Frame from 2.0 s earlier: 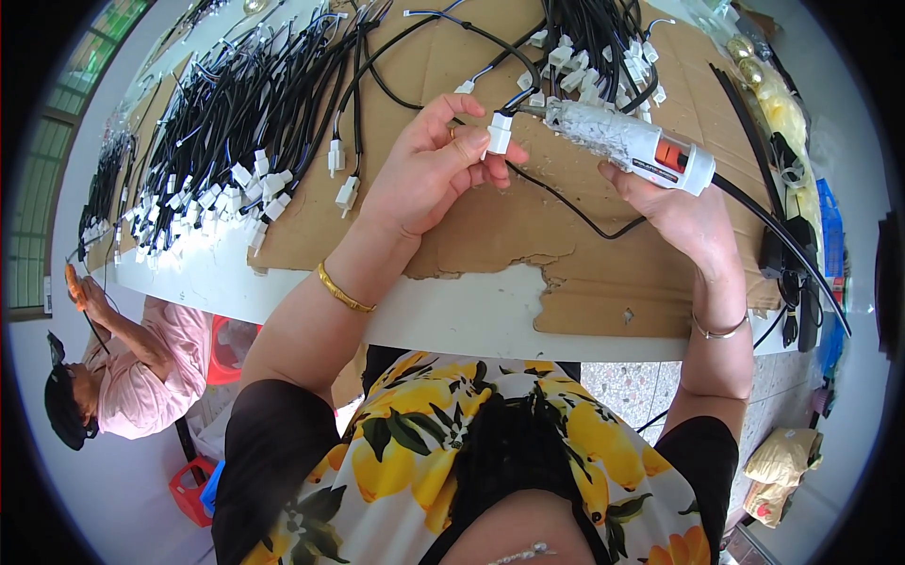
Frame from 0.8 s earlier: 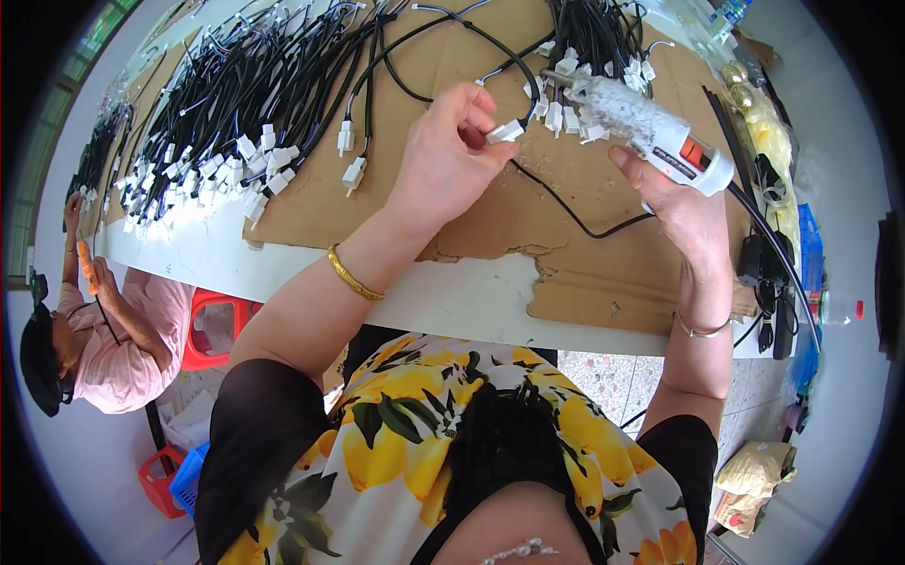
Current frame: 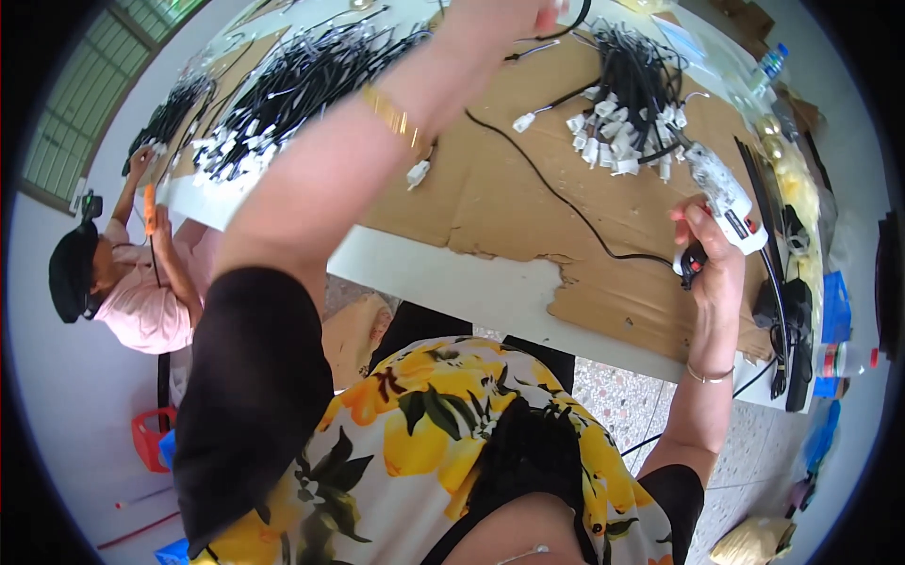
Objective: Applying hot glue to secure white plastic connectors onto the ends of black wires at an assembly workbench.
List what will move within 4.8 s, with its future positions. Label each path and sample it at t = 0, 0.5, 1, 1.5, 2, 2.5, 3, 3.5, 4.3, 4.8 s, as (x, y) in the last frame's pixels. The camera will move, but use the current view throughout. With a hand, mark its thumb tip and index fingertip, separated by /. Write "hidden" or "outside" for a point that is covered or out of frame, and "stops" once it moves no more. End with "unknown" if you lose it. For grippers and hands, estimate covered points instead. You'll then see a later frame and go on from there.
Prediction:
white hot glue gun: (724, 198) (710, 193) (702, 195) (696, 201) (694, 203) stops
black wire with white connector: (581, 14) (511, 44) (442, 83) (422, 78) hidden hidden hidden hidden hidden hidden
black wire with white connector: (432, 104) (432, 104) (432, 104) (432, 104) (432, 104) (436, 106) (404, 89) (421, 85) stops
left hand: outside outside (436, 142)/(424, 122) (376, 133)/(362, 119) (397, 151)/(386, 134) (413, 182)/(412, 164) (360, 143)/(363, 138) (385, 155)/(381, 141) (413, 164)/(429, 158) (414, 178)/(434, 169)
right hand: (692, 211)/(688, 206) (682, 207)/(679, 208) (672, 212)/(671, 209) (666, 219)/(664, 217) (663, 220)/(662, 217) (658, 227)/(657, 220) stops

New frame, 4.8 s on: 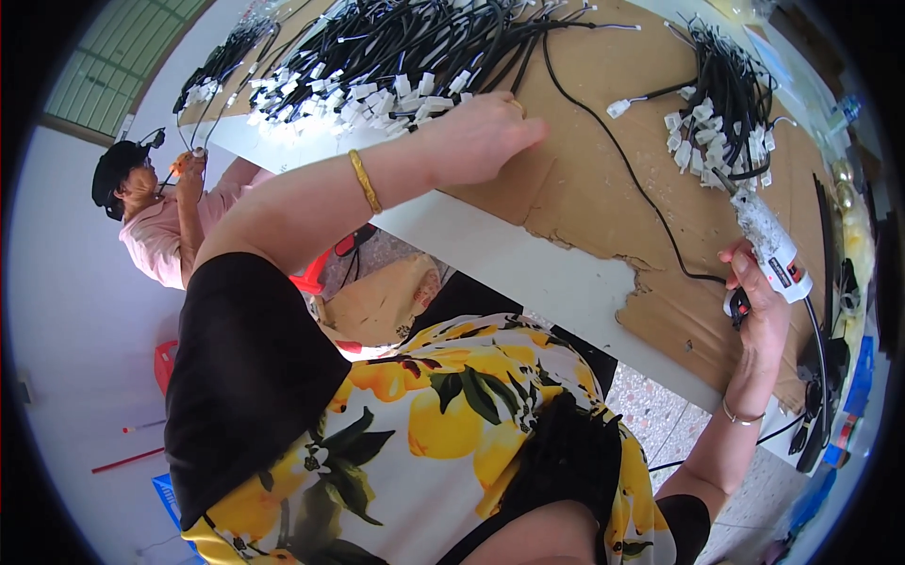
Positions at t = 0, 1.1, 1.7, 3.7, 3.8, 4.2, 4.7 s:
white hot glue gun: (771, 247) (789, 237) (797, 222) (784, 229) (785, 227) (795, 227) (816, 236)
black wire with white connector: (667, 90) (667, 90) (667, 90) (667, 90) (667, 90) (707, 55) hidden
left hand: (504, 143)/(527, 138) (382, 261)/(379, 259) (382, 242)/(380, 225) (618, 88)/(615, 63) (618, 93)/(613, 70) (665, 27)/(667, 44) outside
right hand: (738, 254)/(739, 254) (760, 244)/(754, 242) (773, 226)/(763, 221) (760, 235)/(754, 229) (759, 235)/(754, 228) (771, 233)/(764, 225) (790, 233)/(784, 226)

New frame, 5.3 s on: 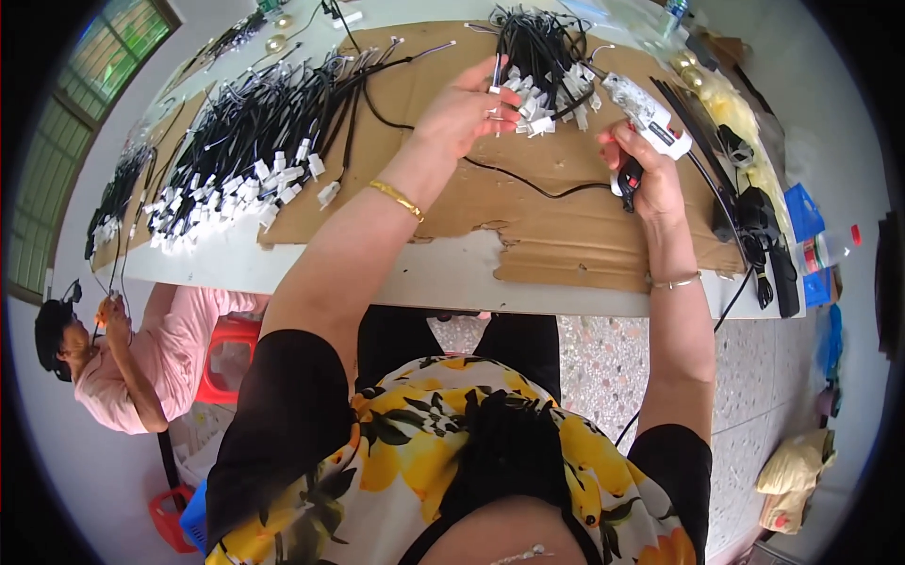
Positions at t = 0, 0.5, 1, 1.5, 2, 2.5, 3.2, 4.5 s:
white hot glue gun: (646, 117) (648, 112) (638, 107) (631, 118) (607, 136) (569, 113) (576, 115) (576, 124)
black wire with white connector: (502, 42) (472, 42) (493, 66) (463, 50) (492, 62) (466, 52) (451, 52) (448, 56)
left hand: (503, 101)/(501, 68) (487, 90)/(485, 68) (492, 126)/(488, 93) (478, 125)/(481, 113) (490, 133)/(490, 115) (431, 125)/(433, 106) (422, 118)/(425, 109) (447, 126)/(447, 117)
right hand: (623, 131)/(614, 130) (625, 127)/(615, 132) (617, 128)/(615, 133) (606, 143)/(604, 136) (578, 163)/(575, 158) (556, 151)/(549, 137) (561, 150)/(553, 134) (563, 153)/(559, 143)

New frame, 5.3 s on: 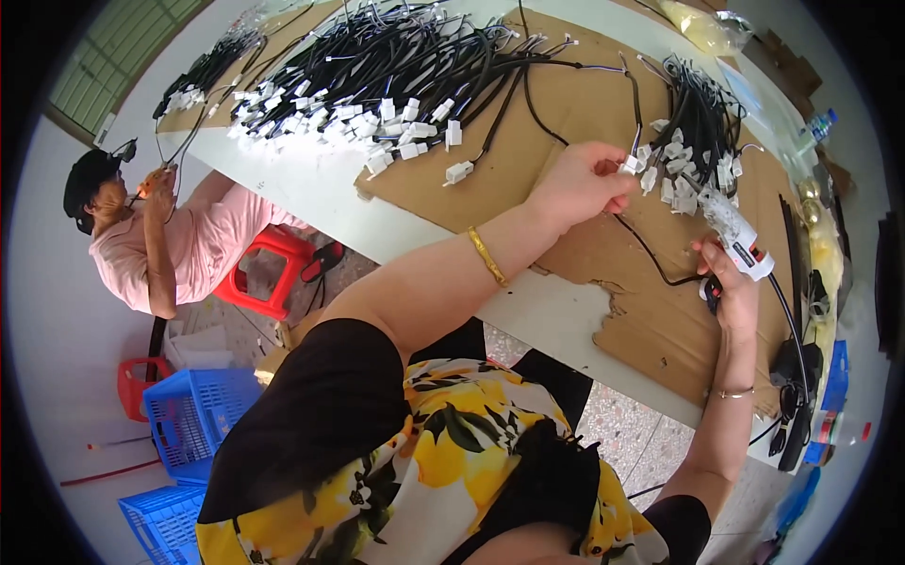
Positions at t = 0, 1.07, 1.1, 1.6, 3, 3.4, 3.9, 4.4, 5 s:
white hot glue gun: (735, 236) (723, 208) (725, 208) (731, 234) (700, 238) (702, 236) (701, 236) (702, 237) (711, 241)
black wire with white connector: (635, 96) (640, 88) (644, 88) (646, 102) (681, 133) (692, 138) (691, 136) (700, 148) (720, 170)
left hand: (635, 181)/(634, 169) (579, 139)/(585, 124) (580, 140)/(587, 123) (615, 181)/(618, 163) (624, 194)/(629, 177) (624, 192)/(629, 177) (625, 190)/(629, 176) (621, 191)/(626, 178) (624, 185)/(636, 183)
right hand: (709, 246)/(709, 239) (698, 234)/(698, 215) (699, 234)/(698, 213) (701, 249)/(702, 241) (685, 256)/(689, 243) (687, 255)/(693, 241) (687, 255)/(694, 241) (685, 254)/(695, 240) (692, 251)/(698, 249)

